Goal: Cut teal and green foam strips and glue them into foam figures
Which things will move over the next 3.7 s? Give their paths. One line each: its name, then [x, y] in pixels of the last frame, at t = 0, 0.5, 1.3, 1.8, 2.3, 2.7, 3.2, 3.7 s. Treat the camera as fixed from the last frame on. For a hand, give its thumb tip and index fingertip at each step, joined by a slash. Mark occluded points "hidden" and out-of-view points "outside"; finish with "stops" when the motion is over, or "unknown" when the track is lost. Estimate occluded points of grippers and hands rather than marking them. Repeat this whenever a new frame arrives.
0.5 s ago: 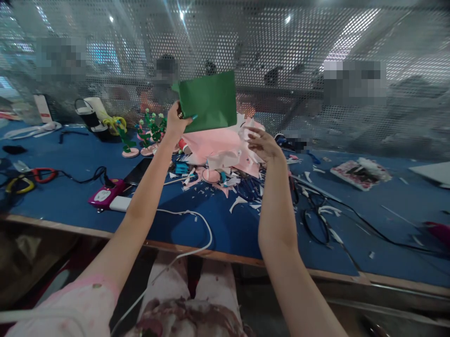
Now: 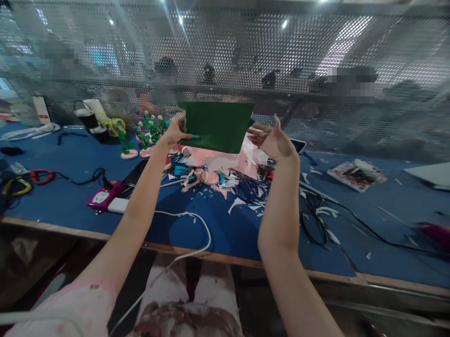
pink foam sheet: [217, 159] [217, 159] [217, 159] [217, 159] [213, 142] [209, 132] [208, 131] [201, 128]
green foam sheet: [217, 126] [222, 111] [211, 106] [239, 105] [305, 81] [294, 84] [259, 143] [271, 147]
clear plastic bag: [247, 155] [247, 155] [247, 155] [247, 155] [247, 155] [247, 155] [241, 138] [237, 129]
left hand: [198, 137]/[197, 115] [197, 125]/[192, 109] [192, 118]/[187, 108] [209, 114]/[201, 98] [238, 165]/[252, 165] [232, 146]/[236, 147] [233, 145]/[236, 144] [223, 134]/[226, 132]
right hand: [267, 123]/[256, 126] [264, 118]/[255, 126] [261, 128]/[264, 122] [252, 121]/[261, 116] [304, 104]/[310, 111] [304, 106]/[309, 105] [272, 152]/[269, 158] [290, 159]/[285, 161]

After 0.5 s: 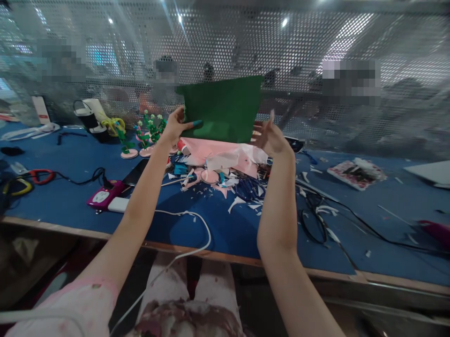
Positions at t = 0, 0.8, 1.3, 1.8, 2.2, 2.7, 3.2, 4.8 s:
pink foam sheet: [213, 150] [213, 150] [213, 150] [213, 141] [209, 131] [208, 131] [201, 127] [199, 131]
green foam sheet: [221, 110] [210, 105] [239, 104] [304, 80] [294, 83] [259, 142] [271, 147] [271, 151]
clear plastic bag: [238, 156] [238, 156] [238, 156] [238, 156] [238, 156] [237, 138] [237, 128] [239, 126]
left hand: [197, 124]/[192, 108] [192, 118]/[187, 107] [209, 113]/[200, 98] [237, 164]/[252, 164] [232, 146]/[236, 147] [233, 145]/[236, 143] [223, 134]/[226, 132] [250, 143]/[256, 142]
right hand: [264, 118]/[254, 126] [261, 128]/[264, 121] [252, 120]/[261, 115] [304, 103]/[310, 110] [304, 105]/[309, 104] [272, 152]/[269, 157] [290, 158]/[285, 160] [290, 160]/[286, 158]

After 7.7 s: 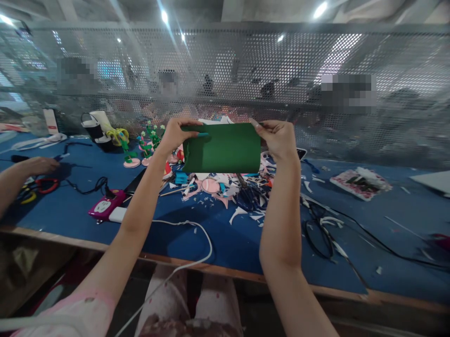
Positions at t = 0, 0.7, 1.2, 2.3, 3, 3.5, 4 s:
green foam sheet: [222, 148] [219, 152] [219, 153] [222, 157] [218, 217] [219, 226] [219, 221]
left hand: [202, 135]/[201, 126] [200, 137]/[202, 128] [202, 136]/[202, 128] [203, 139]/[204, 134] [185, 230]/[201, 227] [187, 236]/[204, 231] [205, 227]/[211, 225]
right hand: [251, 123]/[251, 128] [244, 133]/[246, 130] [244, 135]/[248, 130] [248, 140]/[254, 139] [252, 243]/[243, 248] [247, 251]/[239, 249] [218, 224]/[219, 229]

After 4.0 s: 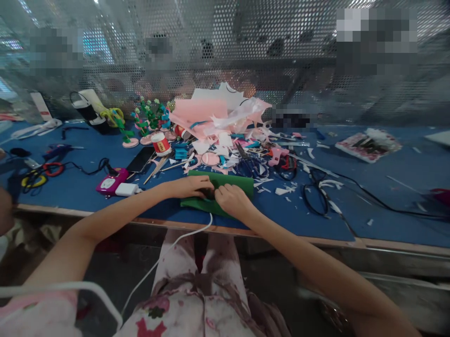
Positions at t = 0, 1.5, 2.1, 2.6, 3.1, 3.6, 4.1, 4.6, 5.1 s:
green foam sheet: [219, 191] [217, 195] [217, 192] [239, 149] [212, 157] [229, 100] [230, 110] [211, 126] [209, 123]
white charging cable: [211, 220] [211, 220] [211, 220] [201, 229] [209, 222] stops
left hand: [206, 196]/[212, 194] [202, 194]/[202, 171] [212, 241]/[225, 229] [195, 207]/[188, 207] [191, 185]/[189, 183] [208, 100]/[192, 86] [199, 104]/[199, 101] [191, 110]/[195, 97] [189, 105]/[190, 94]
right hand: [218, 194]/[219, 198] [225, 191]/[241, 171] [230, 179]/[243, 175] [266, 156]/[259, 155] [230, 154]/[228, 155] [251, 101]/[251, 102] [236, 108]/[235, 114] [240, 95]/[241, 94] [240, 87]/[241, 90]

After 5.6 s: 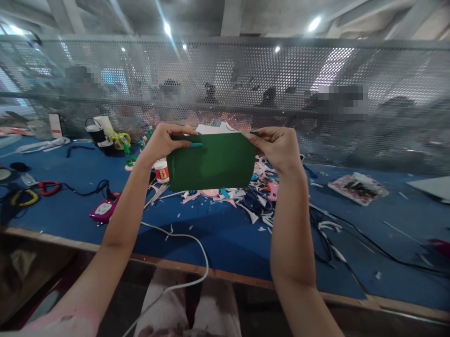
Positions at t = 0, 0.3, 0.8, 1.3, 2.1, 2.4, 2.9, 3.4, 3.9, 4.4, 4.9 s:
green foam sheet: [212, 161] [212, 162] [212, 162] [213, 164] [214, 165] [217, 164] [220, 163] [222, 179] [212, 211] [211, 219] [212, 225]
left hand: [195, 143]/[196, 134] [195, 144]/[196, 135] [194, 144]/[196, 136] [193, 145]/[197, 137] [193, 145]/[197, 134] [194, 142]/[196, 133] [196, 139]/[198, 136] [202, 158]/[205, 152] [186, 217]/[194, 220] [182, 235]/[192, 235] [191, 230]/[198, 226]
right hand: [242, 134]/[244, 137] [242, 135]/[243, 138] [242, 136]/[241, 140] [242, 137]/[242, 141] [243, 137]/[248, 144] [249, 135]/[254, 142] [251, 135]/[253, 140] [249, 156]/[256, 160] [241, 226]/[242, 228] [241, 244]/[235, 246] [227, 224]/[236, 238]

